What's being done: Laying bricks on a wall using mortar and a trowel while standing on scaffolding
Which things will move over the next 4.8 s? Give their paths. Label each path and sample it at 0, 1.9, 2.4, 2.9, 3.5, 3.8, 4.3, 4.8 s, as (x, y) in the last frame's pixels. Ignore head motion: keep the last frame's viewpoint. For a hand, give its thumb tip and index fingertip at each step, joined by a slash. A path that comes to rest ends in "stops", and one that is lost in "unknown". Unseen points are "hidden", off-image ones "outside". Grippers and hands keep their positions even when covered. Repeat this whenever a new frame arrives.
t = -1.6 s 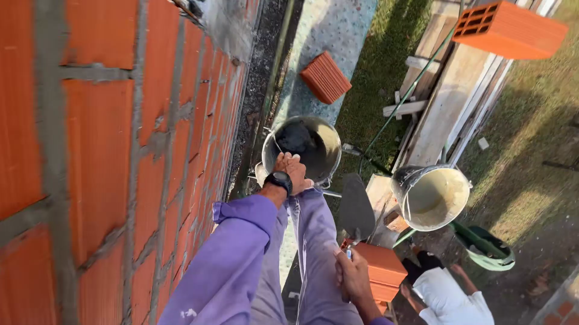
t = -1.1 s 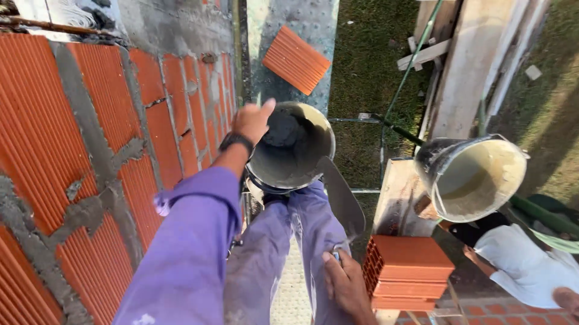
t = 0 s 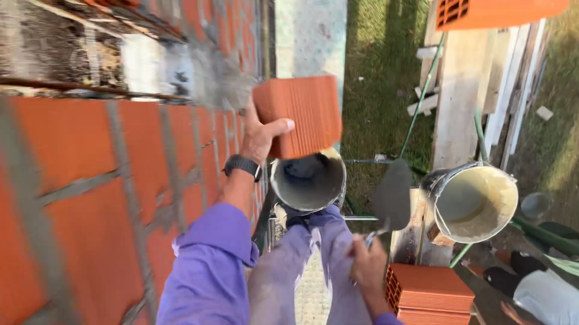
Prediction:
steel trowel with wooden handle: (391, 203) hidden hidden (410, 242) (400, 248) (394, 256) (354, 301) hidden

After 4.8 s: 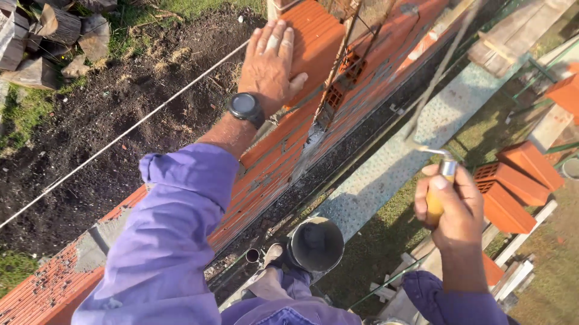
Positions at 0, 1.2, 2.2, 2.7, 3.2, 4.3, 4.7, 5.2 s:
steel trowel with wooden handle: (432, 99) outside (317, 8) (333, 44) (348, 161) (283, 133) (288, 201) (311, 246)
short orange hollow brick: (306, 50) (295, 43) (293, 48) (299, 49) (305, 66) (306, 70) (310, 76) (303, 78)
left hand: (307, 74)/(291, 27) (304, 77)/(298, 33) (306, 85)/(294, 35) (306, 85)/(295, 33) (306, 84)/(292, 31) (300, 87)/(293, 33) (301, 87)/(297, 35) (299, 83)/(285, 43)
right hand: (436, 180)/(428, 171) (345, 48)/(345, 56) (332, 59)/(334, 66) (348, 73)/(350, 83) (344, 191)/(335, 198) (275, 157)/(271, 170) (294, 227)/(293, 246) (320, 264)/(318, 275)

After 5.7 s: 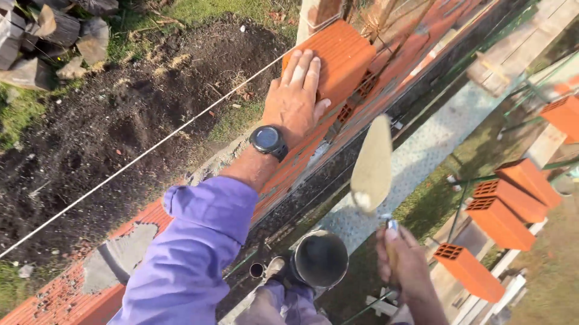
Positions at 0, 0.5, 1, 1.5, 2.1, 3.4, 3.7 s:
steel trowel with wooden handle: (373, 176) (365, 21) (366, 12) (356, 19) (365, 149) (332, 271) (339, 275)
short orange hollow brick: (331, 61) (328, 61) (330, 63) (328, 60) (328, 70) (321, 101) (319, 96)
left hand: (327, 103)/(315, 59) (329, 105)/(317, 59) (328, 104)/(318, 59) (330, 103)/(319, 56) (325, 105)/(316, 59) (332, 106)/(319, 87) (366, 149)/(340, 119)
right hand: (389, 232)/(376, 233) (387, 76)/(374, 96) (377, 67)/(369, 85) (361, 71)/(358, 87) (359, 175)/(358, 187) (343, 289)/(347, 304) (354, 297)/(364, 312)

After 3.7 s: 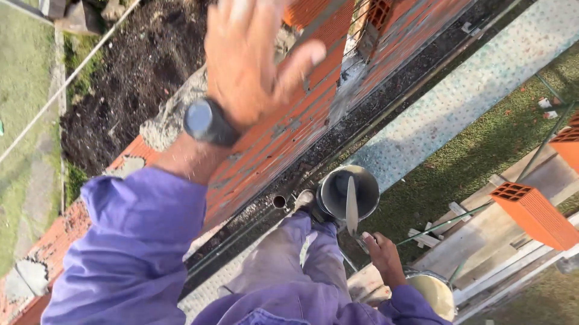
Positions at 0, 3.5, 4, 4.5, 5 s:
steel trowel with wooden handle: (352, 212) outside (164, 108) (357, 270) outside
left hand: (324, 49)/(289, 2) (81, 200)/(74, 207) (71, 202)/(58, 202) (199, 185)/(197, 176) (282, 260)/(286, 236)
right hand: (366, 235)/(375, 250) outside (204, 133)/(215, 127) (349, 301)/(356, 315) outside

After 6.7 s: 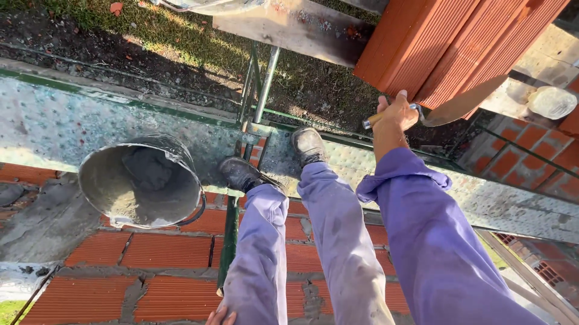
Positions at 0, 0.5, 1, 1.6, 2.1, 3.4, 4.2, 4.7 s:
steel trowel with wooden handle: (452, 107) (438, 118) (390, 127) (369, 213) (395, 199) (125, 212) (146, 141) (90, 146)
black mortar bucket: (142, 183) (142, 183) (142, 183) (142, 183) (142, 183) (142, 183) (142, 181) (114, 188)
long orange hollow brick: (409, 43) (411, 49) (395, 54) (413, 41) (423, 34) outside (186, 288) (160, 320)
right hand: (405, 96)/(407, 105) (399, 90)/(395, 99) (364, 112)/(358, 114) (346, 242)/(348, 256) (365, 230)/(365, 240) (180, 248)/(185, 236) (179, 170)/(184, 167) (106, 166)/(109, 163)

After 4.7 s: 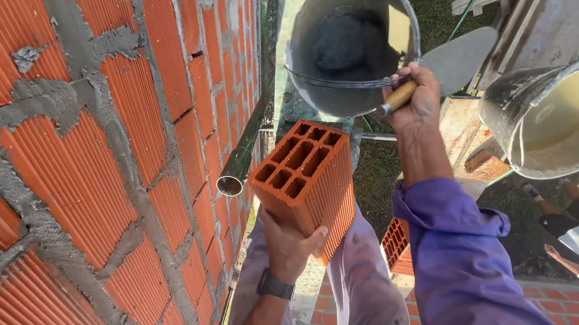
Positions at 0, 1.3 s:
steel trowel with wooden handle: (448, 65) (444, 138)
black mortar bucket: (351, 50) (364, 129)
long orange hollow brick: (308, 188) (303, 46)
left hand: (325, 228)/(279, 198) (324, 70)/(316, 6)
right hand: (408, 64)/(411, 68) (400, 148)/(398, 147)

